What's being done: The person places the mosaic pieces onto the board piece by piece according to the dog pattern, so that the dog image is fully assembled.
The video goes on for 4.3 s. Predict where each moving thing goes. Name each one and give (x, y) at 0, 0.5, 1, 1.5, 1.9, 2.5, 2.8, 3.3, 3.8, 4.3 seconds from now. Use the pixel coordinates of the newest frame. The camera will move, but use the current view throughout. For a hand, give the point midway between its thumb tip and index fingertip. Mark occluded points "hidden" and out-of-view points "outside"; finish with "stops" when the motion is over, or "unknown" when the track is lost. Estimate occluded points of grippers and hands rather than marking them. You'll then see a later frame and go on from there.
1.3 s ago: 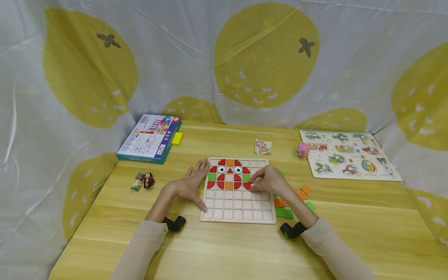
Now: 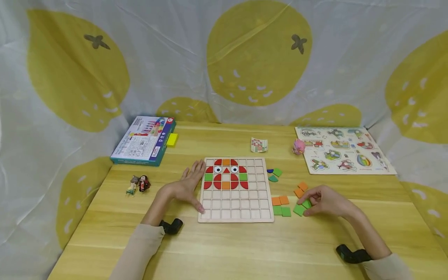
green square tile: (299, 210) (295, 203) (277, 190) (227, 195) stops
green square tile: (277, 172) (277, 172) (277, 172) (277, 172) (277, 172) (277, 172) (278, 172) (268, 175) (228, 202) (226, 204)
right hand: (298, 210) (290, 207) (270, 194) (222, 196) (223, 195) (272, 172) (274, 175) (263, 179) (225, 205) (221, 206)

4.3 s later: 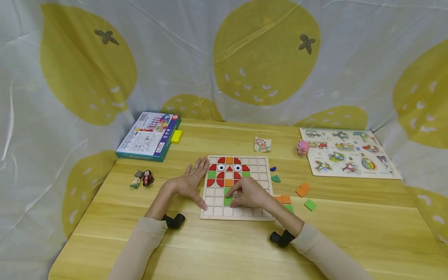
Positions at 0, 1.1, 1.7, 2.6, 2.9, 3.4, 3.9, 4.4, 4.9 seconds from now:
green square tile: (289, 208) (289, 208) (291, 200) (239, 206) (229, 211) stops
orange square tile: (286, 199) (286, 199) (286, 199) (286, 199) (286, 199) (286, 199) (286, 199) (288, 194) (254, 192)
right hand: (223, 203) (290, 209) (287, 202) (239, 209) (225, 214) (222, 214) (276, 190) (284, 194) (254, 193)

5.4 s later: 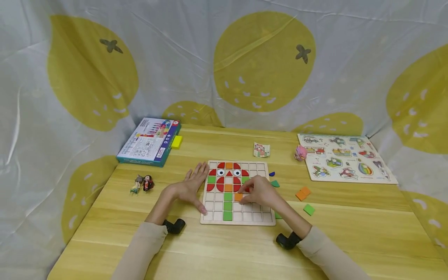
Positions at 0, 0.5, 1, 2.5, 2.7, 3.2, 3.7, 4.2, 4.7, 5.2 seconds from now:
orange square tile: (305, 191) (305, 191) (305, 192) (247, 197) stops
orange square tile: (301, 195) (301, 195) (301, 195) (301, 195) (301, 195) (300, 195) (299, 195) (277, 193) (240, 206) (237, 206)
right hand: (234, 199) (254, 189) (301, 195) (241, 198) (240, 198) (277, 193) (293, 198) (272, 196) (235, 208) (232, 208)

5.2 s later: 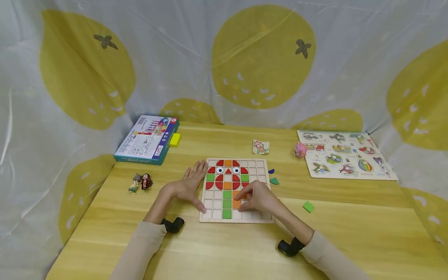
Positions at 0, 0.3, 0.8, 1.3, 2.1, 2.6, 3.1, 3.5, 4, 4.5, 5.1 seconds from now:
orange square tile: hidden hidden (278, 202) (281, 196) (246, 203) stops
teal quarter-circle tile: (274, 181) (274, 181) (274, 181) (274, 181) (274, 181) (274, 181) (274, 182) (282, 182) (284, 182) (256, 192) (254, 194)
right hand: (231, 207) (251, 199) (273, 201) (280, 198) (245, 203) (245, 200) (271, 183) (279, 178) (279, 183) (253, 196) (251, 197)

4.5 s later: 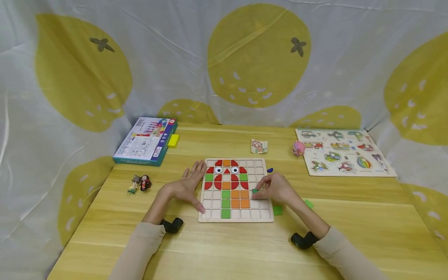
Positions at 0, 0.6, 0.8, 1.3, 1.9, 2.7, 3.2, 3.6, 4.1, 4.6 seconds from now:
blue half-circle tile: (270, 170) (270, 170) (270, 170) (270, 170) (262, 195) stops
green square tile: (277, 210) (277, 210) (277, 210) (277, 210) (277, 210) (277, 210) (278, 210) (259, 205) (255, 203) (254, 204)
right hand: (251, 195) (250, 196) (252, 191) (267, 172) (259, 196) (269, 195) (276, 211) (258, 208) (252, 206) (252, 206)

